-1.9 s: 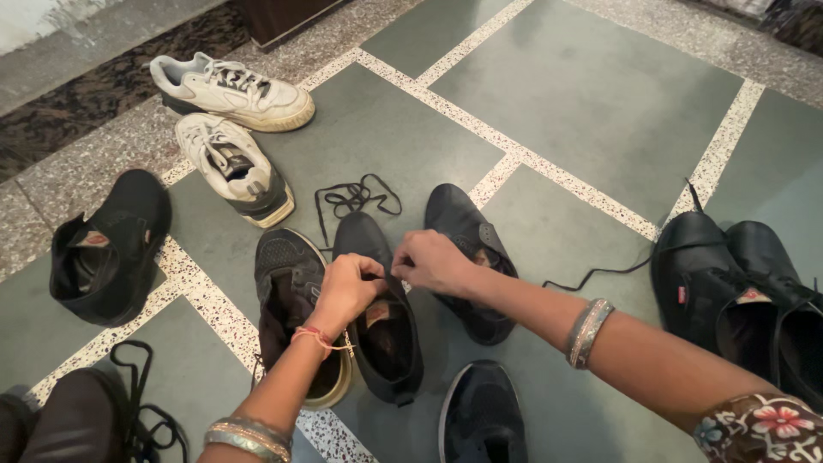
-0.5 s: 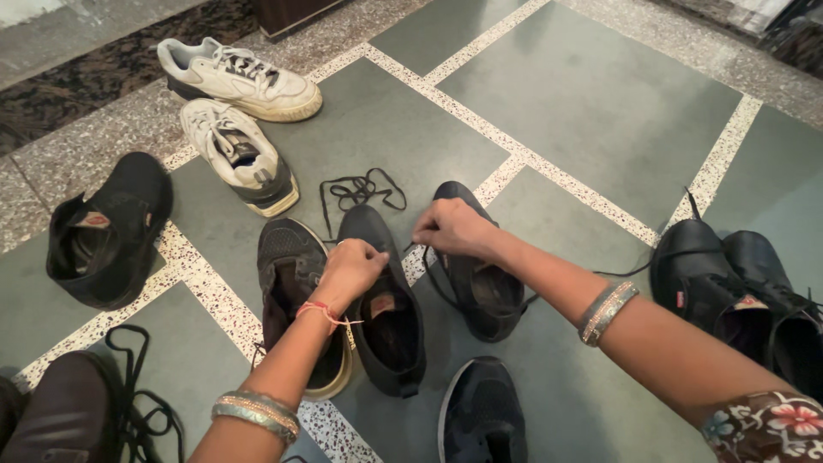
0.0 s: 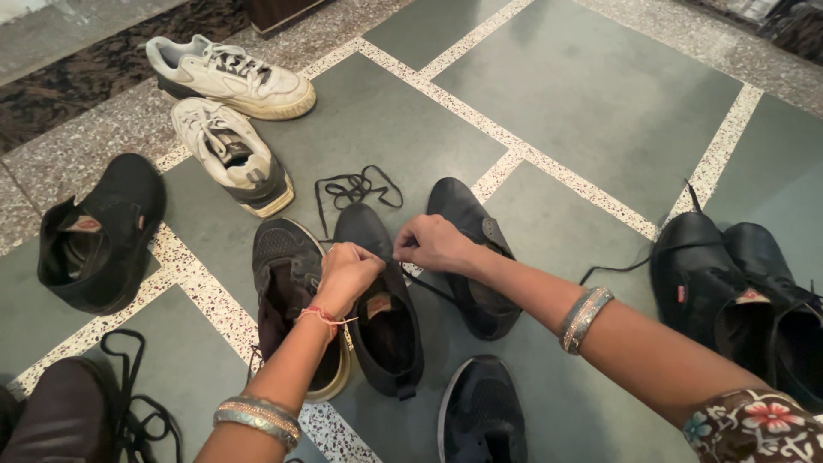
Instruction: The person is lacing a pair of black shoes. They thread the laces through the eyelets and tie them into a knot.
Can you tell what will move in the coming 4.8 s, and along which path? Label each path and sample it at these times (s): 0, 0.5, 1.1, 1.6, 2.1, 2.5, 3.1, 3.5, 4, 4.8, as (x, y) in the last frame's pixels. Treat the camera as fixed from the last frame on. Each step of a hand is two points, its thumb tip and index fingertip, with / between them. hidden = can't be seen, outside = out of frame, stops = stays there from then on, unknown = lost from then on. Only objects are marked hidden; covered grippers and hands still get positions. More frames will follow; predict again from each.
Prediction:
black shoelace: (403, 269) (406, 269) (405, 270) (379, 253) (356, 200) (402, 254) (342, 279) (347, 279) (337, 260) (313, 248)
left hand: (379, 264)/(379, 263) (381, 264)/(378, 258) (356, 247)/(354, 236) (411, 277)/(385, 260) (379, 276)/(358, 265) (343, 290)/(340, 279) (344, 293)/(342, 281) (349, 284)/(350, 283) (335, 277)/(330, 276) (192, 173)/(198, 179)
right hand: (399, 255)/(400, 249) (396, 260)/(399, 255) (374, 251)/(369, 245) (355, 234)/(375, 234) (332, 79)/(334, 92) (411, 187)/(405, 185) (356, 274)/(355, 273) (357, 271)/(356, 270) (364, 274)/(355, 269) (436, 253)/(439, 248)

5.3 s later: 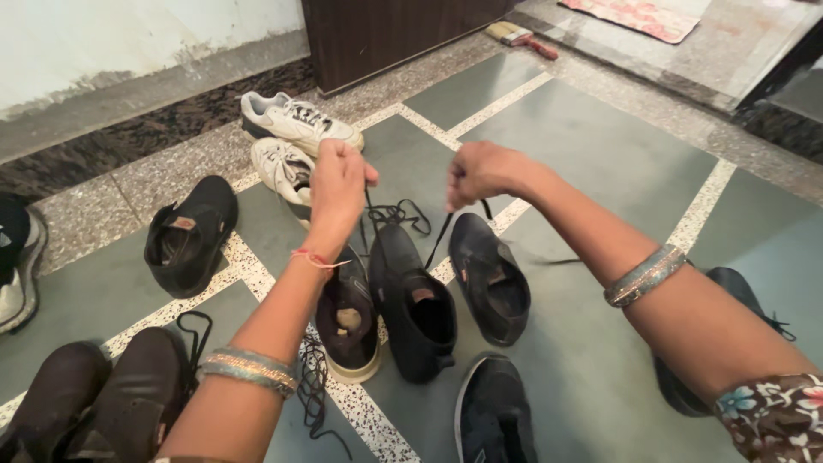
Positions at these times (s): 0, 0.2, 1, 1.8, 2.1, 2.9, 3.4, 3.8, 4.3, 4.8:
black shoe with tan tongue label: (411, 302) (411, 302) (412, 286) (404, 283) (402, 290) stops
black shoelace: (437, 242) (424, 225) (404, 204) (430, 187) (427, 201) (397, 269) (378, 276) (374, 273) (352, 269) (353, 250)
left hand: (354, 153)/(353, 158) (395, 143)/(393, 150) (414, 306)/(408, 308) (400, 307)/(396, 307) (385, 274)/(379, 283) (343, 257)/(338, 254) (375, 286)/(373, 274) (352, 275)/(353, 272) (314, 278)/(308, 267) (325, 191)/(327, 208)
right hand: (455, 210)/(457, 199) (426, 200)/(421, 192) (412, 131)/(421, 139) (508, 64)/(499, 81) (469, 128)/(470, 136) (421, 265)/(420, 256) (384, 278)/(407, 269) (388, 277)/(405, 267) (397, 266)/(413, 269) (463, 275)/(456, 270)

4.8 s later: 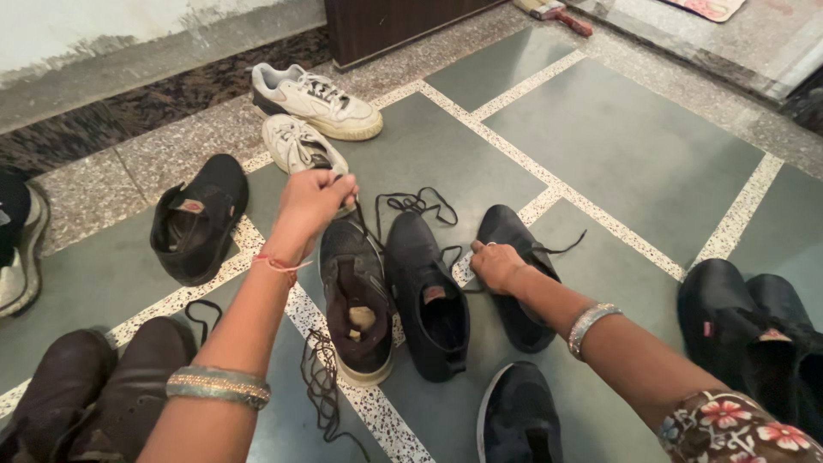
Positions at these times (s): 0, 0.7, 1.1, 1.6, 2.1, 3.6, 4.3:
black shoelace: (377, 242) (481, 192) (509, 136) (539, 151) (484, 224) (472, 255) (511, 118)
left hand: (352, 180)/(353, 198) (419, 46)/(427, 66) outside outside (369, 172)/(378, 160) (365, 199)/(365, 190) outside
right hand: (490, 271)/(482, 265) (553, 88)/(534, 89) outside outside (485, 192)/(473, 196) (464, 218)/(459, 209) outside

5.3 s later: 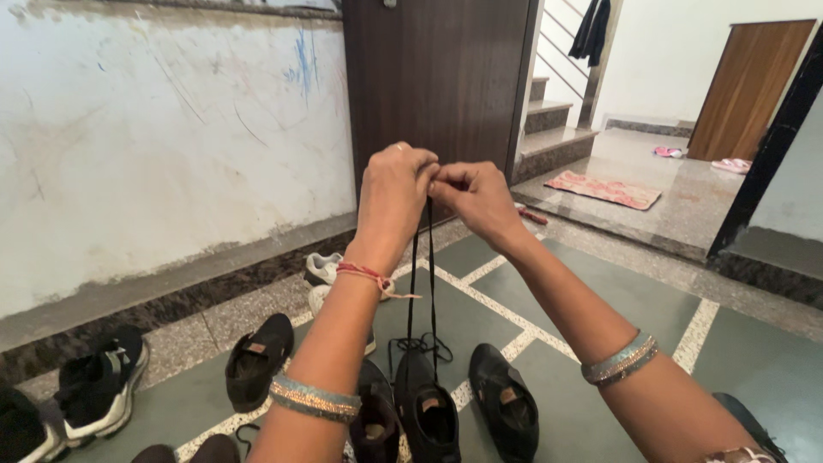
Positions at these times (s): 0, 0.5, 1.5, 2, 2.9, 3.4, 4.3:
black shoe with tan tongue label: (426, 406) (426, 406) (426, 418) (424, 425) (422, 419) (424, 422) (424, 431)
black shoelace: (431, 277) (441, 295) (415, 389) (400, 411) (387, 391) (341, 375) (333, 460)
left hand: (434, 164)/(432, 157) (404, 213)/(396, 212) (417, 415)/(403, 409) (397, 427)/(402, 415) (350, 367)/(348, 362) (251, 341)/(253, 338) (180, 444)/(177, 433)
right hand: (431, 186)/(428, 191) (450, 208)/(447, 209) (418, 379)/(417, 378) (410, 407)/(411, 405) (410, 385)/(414, 385) (413, 375)/(411, 373) (367, 415)/(362, 408)

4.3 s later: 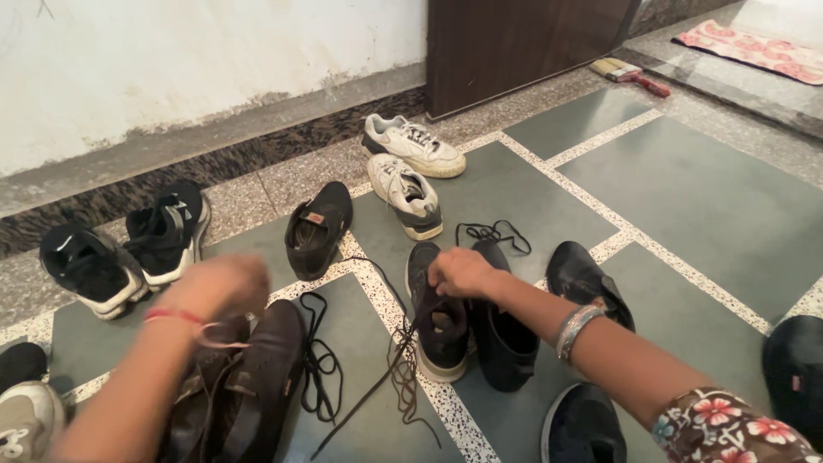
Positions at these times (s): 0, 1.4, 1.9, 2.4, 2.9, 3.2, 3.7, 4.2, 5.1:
black shoe with tan tongue label: (499, 322) (499, 322) (499, 322) (504, 316) (504, 320) (502, 316) (501, 316) (508, 306) (518, 308)
black shoelace: (405, 328) (478, 245) (508, 248) (517, 278) (518, 279) (519, 281) (520, 283) (553, 248) (640, 198)
left hand: (254, 303)/(251, 290) (488, 180)/(494, 184) (506, 244)/(503, 247) (508, 271)/(506, 274) (510, 282)/(506, 283) (512, 281)/(511, 281) (516, 284)/(514, 283) (502, 248)/(498, 248) (529, 234)/(522, 229)
right hand: (442, 292)/(437, 283) (512, 225)/(505, 222) (515, 244)/(518, 239) (525, 288)/(521, 285) (531, 294)/(518, 284) (530, 293)/(518, 284) (526, 284)/(521, 284) (604, 216)/(603, 213) outside

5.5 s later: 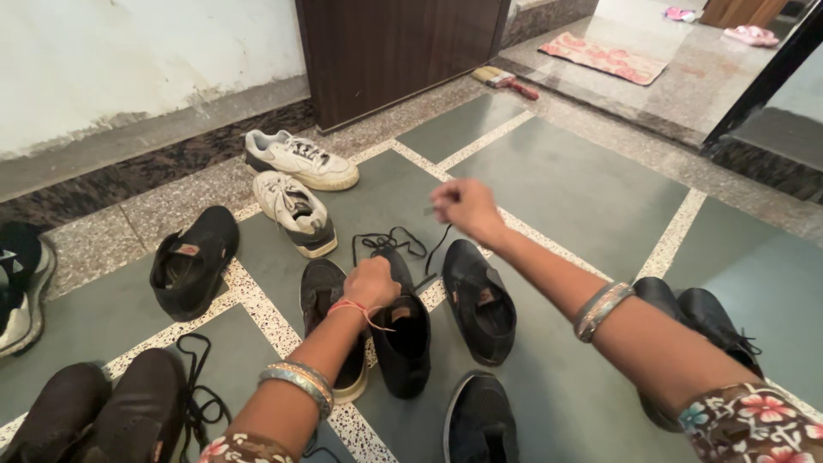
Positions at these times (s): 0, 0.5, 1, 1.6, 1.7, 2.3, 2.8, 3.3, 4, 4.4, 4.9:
black shoelace: (436, 247) (390, 285) (380, 299) (375, 300) (374, 300) (334, 246) (287, 218) (322, 344) (311, 279) (332, 232) (381, 224)
left hand: (396, 287)/(382, 276) (374, 304)/(376, 303) (370, 310)/(373, 304) (369, 305)/(370, 304) (364, 304)/(366, 302) (284, 192)/(280, 198) (156, 140)/(158, 150) (279, 438)/(289, 437) (305, 255)/(330, 287) (298, 148)/(313, 154) (376, 209)/(371, 217)
right hand: (439, 201)/(433, 198) (394, 281)/(390, 268) (394, 299)/(391, 300) (382, 304)/(384, 300) (385, 306)/(386, 300) (359, 278)/(357, 267) (332, 259)/(342, 267) (339, 290)/(328, 297) (311, 270)/(335, 286) (352, 276)/(365, 291) (383, 226)/(375, 220)

